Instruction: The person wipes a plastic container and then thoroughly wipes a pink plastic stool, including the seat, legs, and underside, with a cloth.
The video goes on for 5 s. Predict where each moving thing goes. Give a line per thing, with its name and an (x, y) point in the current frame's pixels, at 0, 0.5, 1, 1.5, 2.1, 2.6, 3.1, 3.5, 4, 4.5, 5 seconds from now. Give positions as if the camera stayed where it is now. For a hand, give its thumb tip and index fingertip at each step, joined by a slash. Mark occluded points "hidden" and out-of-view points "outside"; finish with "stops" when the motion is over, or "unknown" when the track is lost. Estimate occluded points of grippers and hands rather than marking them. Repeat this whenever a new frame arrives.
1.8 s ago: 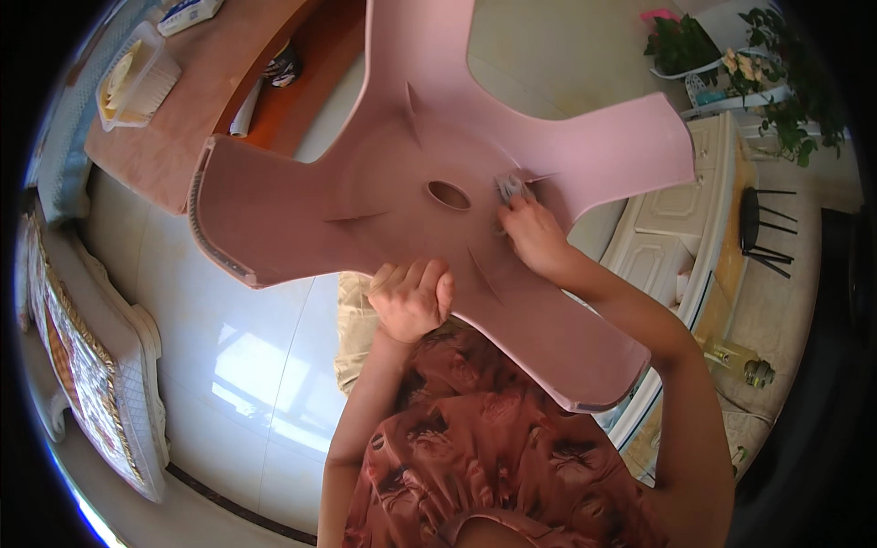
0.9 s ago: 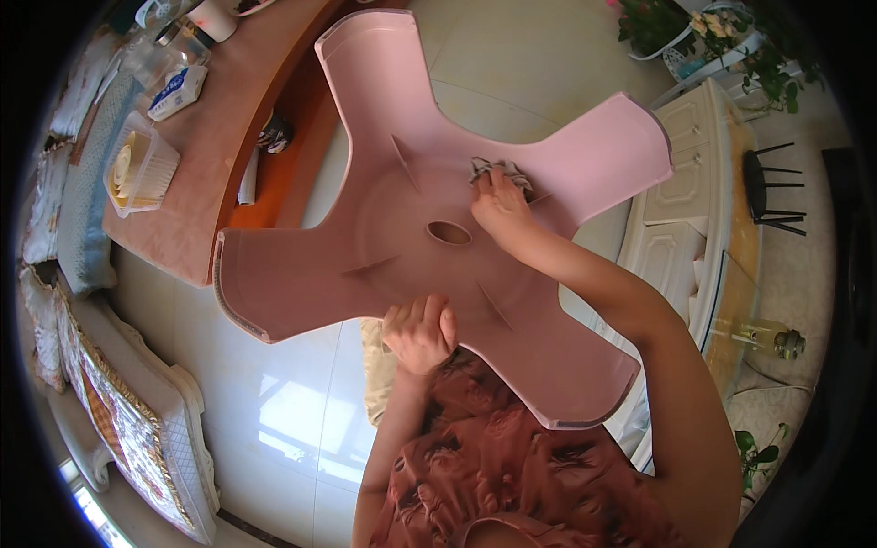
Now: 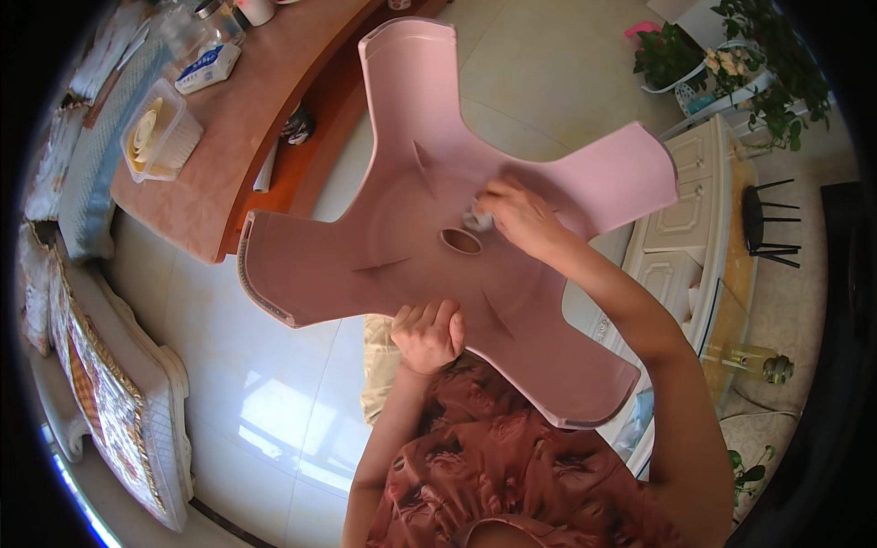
pink plastic stool: (456, 237) (460, 235) (460, 236) (454, 235) (453, 235) (452, 241) (450, 245) (448, 248) (462, 246) (466, 248) (432, 271)
gray cleaning cloth: (478, 215) (493, 166) (553, 196) (436, 162) (431, 171) (400, 172) (397, 241) (418, 227) (445, 254) (448, 257) (396, 201)
left hand: (460, 307)/(454, 311) (460, 308)/(452, 311) (464, 307)/(457, 312) (463, 311)/(452, 318) (451, 309)/(449, 316) (450, 313)/(447, 317) (450, 310)/(448, 318) (453, 307)/(450, 312) (451, 287)/(449, 264) (451, 295)/(451, 270) (426, 226)/(422, 204)
right hand: (492, 215)/(481, 206) (500, 185)/(493, 173) (551, 223)/(544, 211) (462, 172)/(438, 162) (451, 168)/(431, 161) (408, 200)/(386, 190) (412, 255)/(391, 255) (436, 269)/(412, 267) (525, 286)/(516, 276) (559, 252)/(584, 220) (544, 245)/(551, 206)

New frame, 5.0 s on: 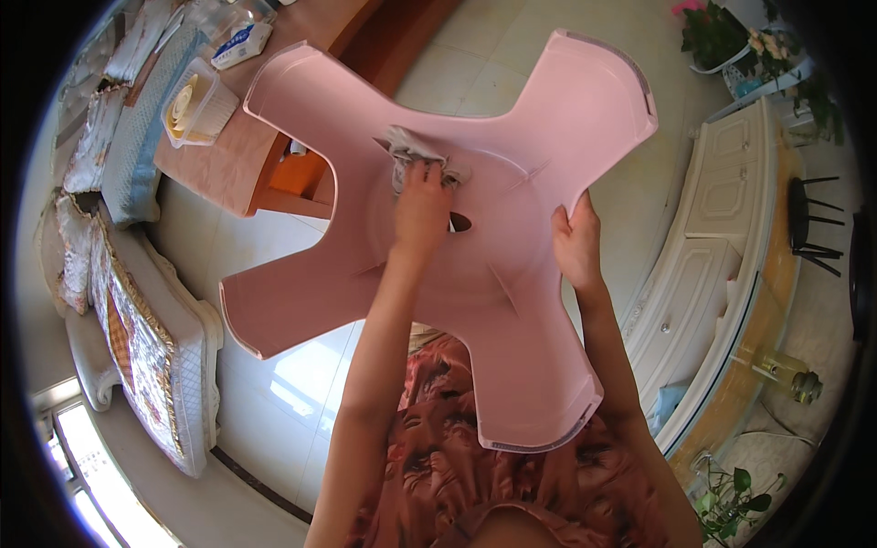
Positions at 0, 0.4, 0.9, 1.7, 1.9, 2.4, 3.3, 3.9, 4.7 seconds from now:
gray cleaning cloth: (418, 158) (507, 164) (487, 162) (511, 197) (514, 190) (540, 195) (493, 243) (533, 201) (507, 148)
left hand: (448, 183)/(444, 161) (501, 182)/(520, 168) (488, 197)/(502, 186) (527, 211)/(526, 188) (535, 215)/(539, 194) (532, 207)/(540, 183) (520, 279)/(518, 278) (527, 228)/(544, 201) (503, 173)/(511, 155)

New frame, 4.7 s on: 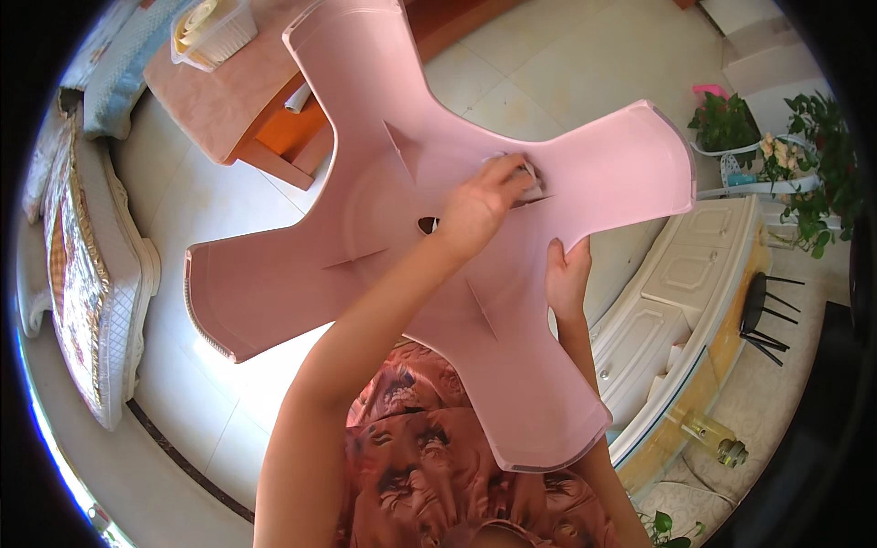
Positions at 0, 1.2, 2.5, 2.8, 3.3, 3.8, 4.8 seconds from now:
pink plastic stool: (438, 227) (442, 225) (435, 234) (442, 234) (444, 225) (442, 218) (194, 376)
gray cleaning cloth: (521, 178) (566, 143) (444, 165) (468, 191) (414, 252) (451, 311) (284, 382)
left hand: (509, 202)/(522, 186) (537, 165)/(564, 145) (438, 180)/(448, 159) (450, 198)/(466, 186) (448, 279)/(461, 266) (431, 305)/(456, 291) (257, 377)/(267, 360)
right hand: (559, 241)/(573, 207) (556, 243)/(574, 209) (558, 237)/(571, 202) (558, 240)/(576, 207) (562, 237)/(582, 203) (590, 266)/(633, 233) (317, 483)/(313, 417)

